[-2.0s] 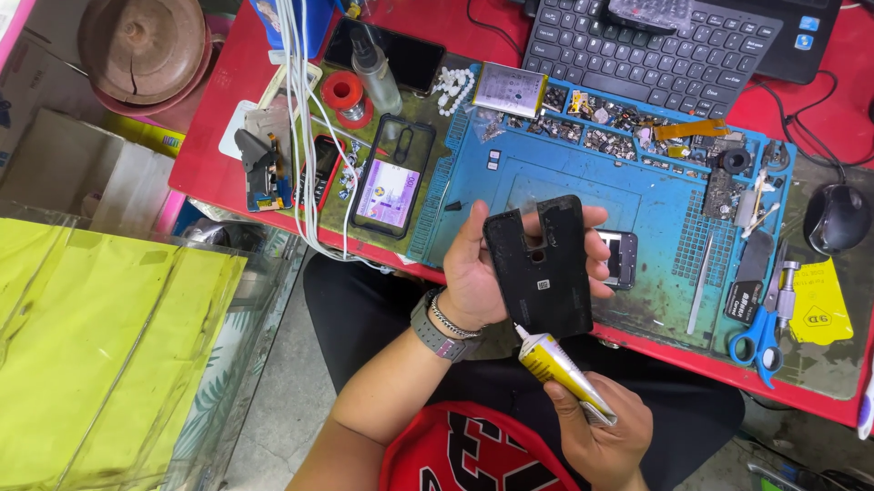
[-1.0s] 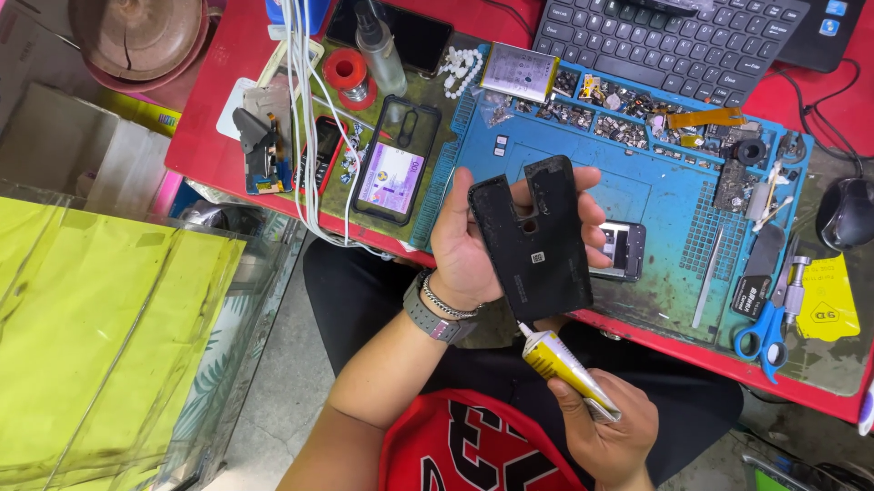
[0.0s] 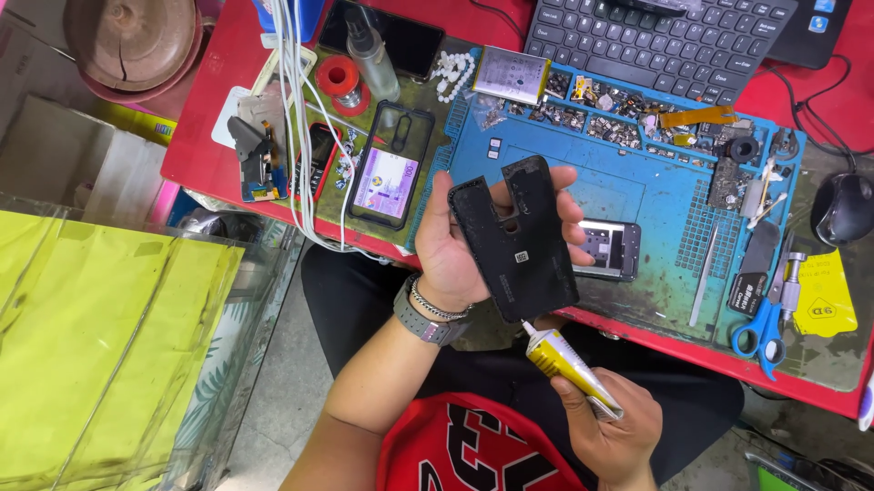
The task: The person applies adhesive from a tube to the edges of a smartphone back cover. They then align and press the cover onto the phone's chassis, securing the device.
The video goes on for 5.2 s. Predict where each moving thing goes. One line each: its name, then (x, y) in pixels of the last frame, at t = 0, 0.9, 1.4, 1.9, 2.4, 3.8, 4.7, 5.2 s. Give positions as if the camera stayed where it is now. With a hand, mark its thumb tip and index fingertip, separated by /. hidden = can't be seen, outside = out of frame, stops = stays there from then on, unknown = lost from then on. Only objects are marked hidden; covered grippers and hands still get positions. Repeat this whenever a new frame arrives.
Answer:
smartphone back cover, black inside and blue outside: (515, 241) (512, 242) (512, 242) (510, 242) (510, 243) (529, 264) (542, 278) (545, 286)
yellow adhesive tube: (571, 371) (588, 365) (601, 363) (608, 361) (618, 360) (620, 355) stops
left hand: (441, 175)/(570, 175) (437, 173)/(568, 173) (435, 173)/(567, 173) (434, 173)/(564, 173) (435, 173)/(564, 175) (465, 198)/(588, 208) (486, 214)/(604, 228) (496, 226)/(605, 241)
right hand: (559, 381)/(566, 379) (575, 375)/(586, 373) (586, 372)/(601, 370) (594, 368)/(606, 375) (604, 363)/(609, 383) (606, 359)/(611, 376) (609, 355)/(615, 369) (610, 356)/(617, 371)

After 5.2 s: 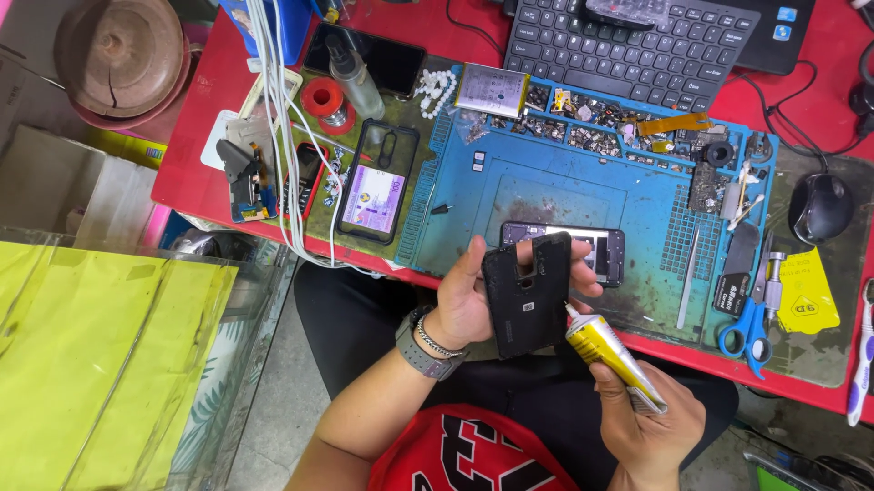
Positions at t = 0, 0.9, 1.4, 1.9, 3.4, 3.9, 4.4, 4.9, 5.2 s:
smartphone back cover, black inside and blue outside: (527, 296) (538, 313) (542, 327) (542, 330) stops
yellow adhesive tube: (613, 359) (624, 356) (630, 356) (632, 354) (626, 351) (613, 353) (613, 353) (626, 354) (629, 355)
left hand: (477, 239)/(584, 250) (498, 254)/(596, 269) (511, 268)/(600, 285) (512, 269)/(602, 290) (517, 274)/(586, 292) (520, 278)/(589, 301) (519, 279)/(596, 302) (518, 274)/(597, 295) (516, 276)/(602, 298)
right hand: (597, 361)/(605, 376) (607, 358)/(613, 374) (613, 356)/(619, 368) (617, 356)/(621, 363) (610, 354)/(628, 350) (598, 359)/(613, 353) (599, 358)/(608, 354) (610, 357)/(629, 355) (615, 358)/(635, 356)

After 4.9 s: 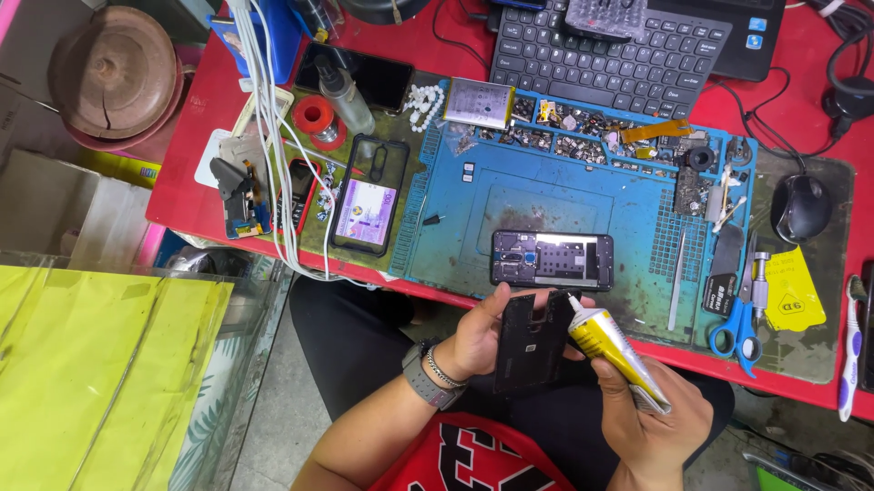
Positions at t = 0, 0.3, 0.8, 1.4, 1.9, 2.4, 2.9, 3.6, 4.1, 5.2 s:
yellow adhesive tube: (616, 356) (619, 357) (625, 356) (601, 358) (597, 362) (595, 363) (593, 364) (600, 373) (588, 363) (582, 368)
right hand: (600, 360)/(620, 357) (605, 361)/(625, 358) (609, 359)/(627, 355) (587, 365)/(603, 361) (583, 368)/(597, 372) (580, 370)/(597, 370) (578, 372)/(594, 371) (585, 378)/(602, 383) (573, 368)/(585, 374) (568, 374)/(576, 377)

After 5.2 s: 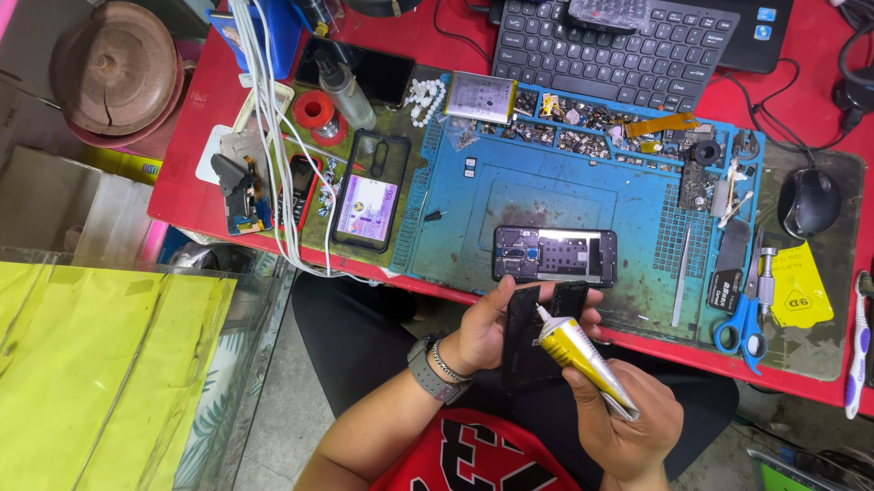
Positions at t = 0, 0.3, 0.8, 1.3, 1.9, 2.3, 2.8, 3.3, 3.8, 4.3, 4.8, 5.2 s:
smartphone back cover, black inside and blue outside: (537, 338) (536, 338) (535, 335) (533, 329) (526, 318) (525, 308) (571, 241) (588, 262) stops
yellow adhesive tube: (586, 364) (580, 366) (577, 368) (576, 368) (646, 378) (671, 388) (744, 383) (727, 370) (648, 348) (626, 361) (627, 369) (631, 370)
small black glue cap with pin: (433, 215) (433, 215) (433, 215) (433, 215) (433, 215) (433, 215) (433, 215) (465, 247) (504, 285) (553, 332) (558, 332) (564, 334)
left hand: (510, 281)/(595, 298) (507, 279)/(594, 296) (505, 275)/(594, 292) (498, 272)/(589, 287) (481, 243)/(577, 265) (478, 234)/(563, 244) (500, 194)/(562, 182) (484, 202)/(481, 174) (452, 238)/(461, 231) (548, 338)/(556, 322) (554, 344)/(551, 327) (560, 344)/(557, 331)
right hand: (572, 370)/(579, 373) (566, 374)/(577, 380) (564, 376)/(575, 376) (561, 375)/(575, 381) (639, 390)/(625, 400) (663, 400)/(653, 412) (755, 398)/(738, 375) (724, 380)/(718, 372) (655, 361)/(624, 337) (634, 375)/(610, 341) (632, 385)/(618, 363) (635, 387)/(616, 366)

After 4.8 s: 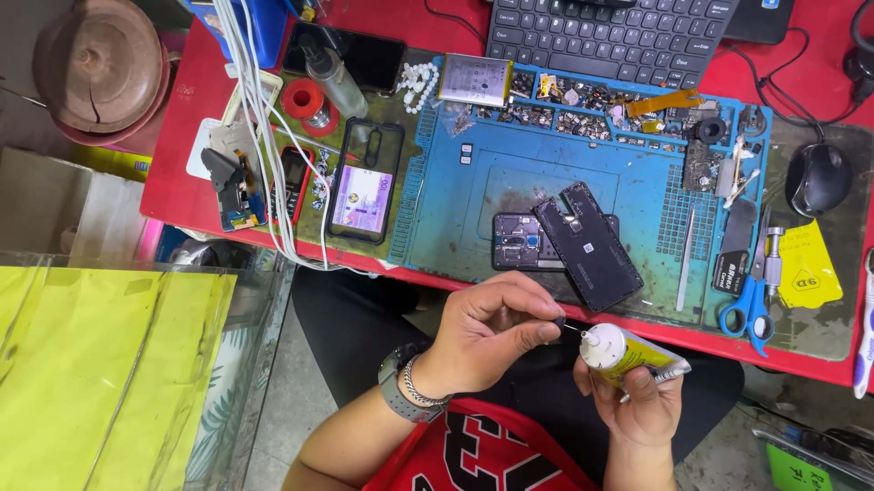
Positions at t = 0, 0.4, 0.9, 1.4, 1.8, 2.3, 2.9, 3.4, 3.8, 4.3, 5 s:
smartphone back cover, black inside and blue outside: (589, 248) (589, 248) (589, 248) (589, 248) (589, 248) (589, 248) (589, 248) (578, 217) (624, 231) (604, 308) (550, 237)
yellow adhesive tube: (631, 356) (634, 357) (635, 363) (620, 365) (610, 365) (604, 359) (617, 314) (666, 112) (663, 121) stops
small black glue cap with pin: (559, 322) (565, 324) (563, 323) (569, 345) (562, 346) (554, 347) (593, 196) (615, 113) stops
left hand: (555, 333)/(552, 316) (561, 333)/(558, 320) (557, 328)/(559, 318) (565, 347)/(572, 287) (550, 361)/(571, 368) (554, 350)/(555, 349) (565, 317)/(565, 303) (564, 292)/(651, 276) (657, 295)/(699, 315) (615, 380)/(646, 404) (501, 272)/(497, 211)
right hand: (636, 371)/(622, 349) (639, 373)/(619, 353) (627, 380)/(614, 366) (605, 381)/(602, 373) (606, 378)/(603, 353) (590, 368)/(588, 374) (609, 323)/(612, 307) (679, 108)/(672, 124) (713, 266)/(686, 255) (644, 336)/(600, 305) (580, 274)/(558, 224)

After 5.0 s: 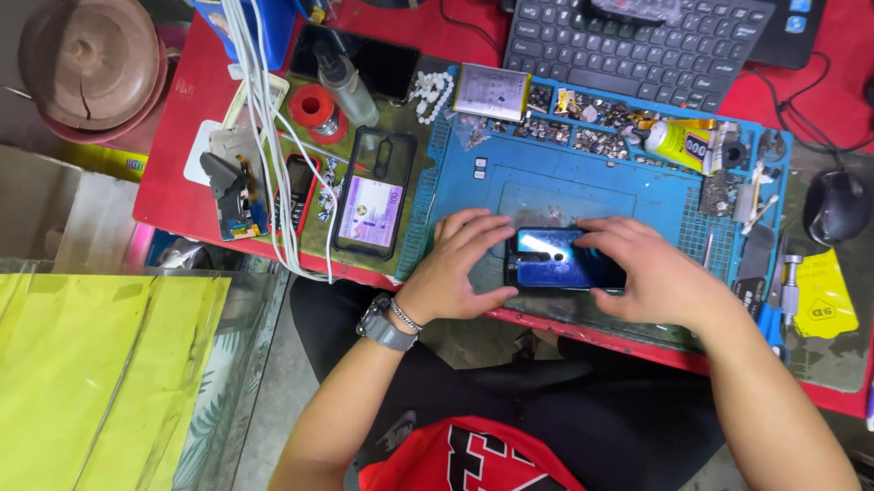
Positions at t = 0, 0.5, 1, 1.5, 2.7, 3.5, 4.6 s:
smartphone back cover, black inside and blue outside: (567, 259) (554, 259) (555, 260) (554, 261) (552, 262) (551, 262) (558, 329)
smartphone chassis: (560, 259) (560, 259) (560, 259) (560, 259) (560, 259) (551, 261) (559, 340)
left hand: (516, 294)/(514, 231) (514, 291)/(520, 238) (513, 290)/(523, 242) (514, 290)/(523, 243) (512, 290)/(524, 231) (514, 280)/(513, 248) (546, 288)/(551, 269)
right hand: (596, 298)/(575, 245) (581, 299)/(563, 246) (582, 300)/(563, 247) (582, 300)/(563, 248) (568, 294)/(565, 263) (570, 292)/(564, 249) (565, 308)/(569, 305)

